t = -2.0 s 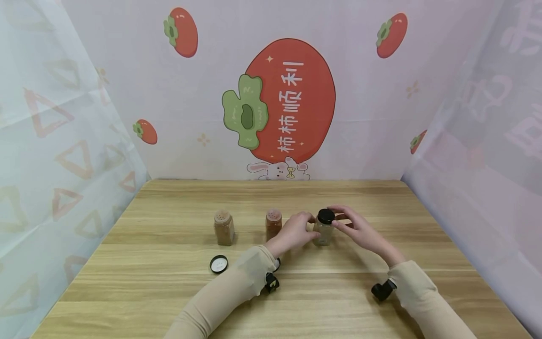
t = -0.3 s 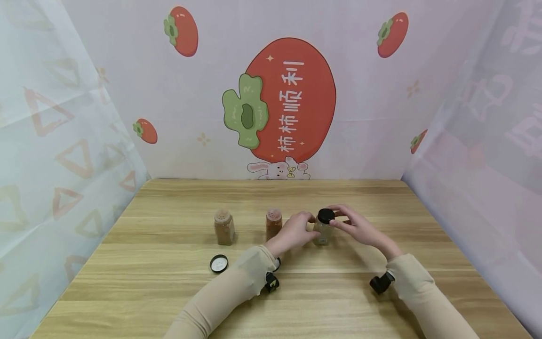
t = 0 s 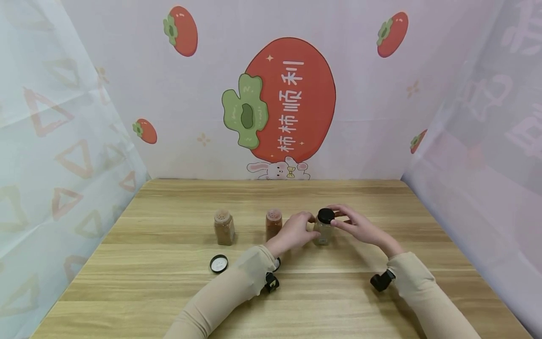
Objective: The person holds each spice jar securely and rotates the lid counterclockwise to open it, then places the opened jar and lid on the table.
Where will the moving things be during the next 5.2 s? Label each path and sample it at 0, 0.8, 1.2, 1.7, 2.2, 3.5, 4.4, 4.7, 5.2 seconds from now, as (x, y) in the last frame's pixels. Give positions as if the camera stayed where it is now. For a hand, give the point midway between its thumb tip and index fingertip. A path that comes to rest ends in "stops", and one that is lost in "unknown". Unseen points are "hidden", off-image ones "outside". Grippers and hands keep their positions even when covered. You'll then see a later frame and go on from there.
black spice jar lid with white liner: (326, 216) (326, 215) (326, 215) (326, 216) (326, 216) (330, 211) (336, 208) stops
right hand: (330, 216) (330, 216) (331, 215) (330, 216) (329, 216) (332, 211) (338, 209) stops

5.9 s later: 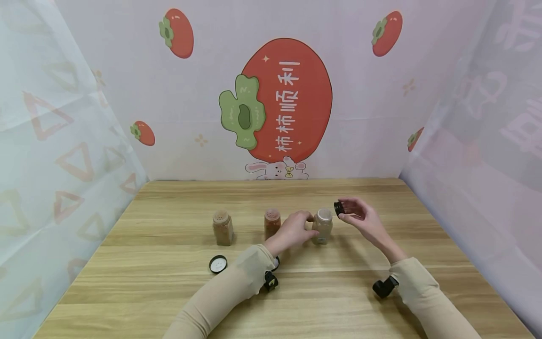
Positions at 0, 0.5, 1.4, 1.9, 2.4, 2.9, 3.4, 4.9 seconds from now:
black spice jar lid with white liner: (340, 208) (342, 210) (344, 216) (343, 219) (343, 224) (345, 229) (344, 235) (336, 248)
right hand: (341, 208) (342, 210) (345, 217) (345, 220) (344, 226) (344, 230) (343, 236) (335, 250)

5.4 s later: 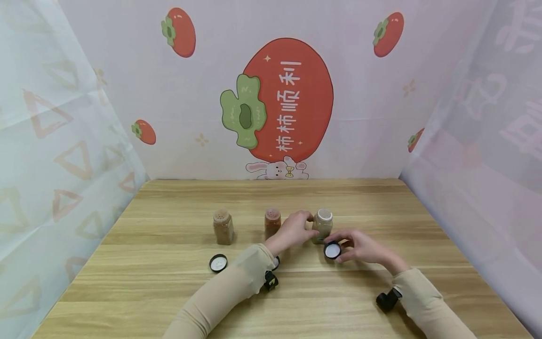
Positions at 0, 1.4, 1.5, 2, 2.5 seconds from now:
black spice jar lid with white liner: (333, 250) (328, 256) stops

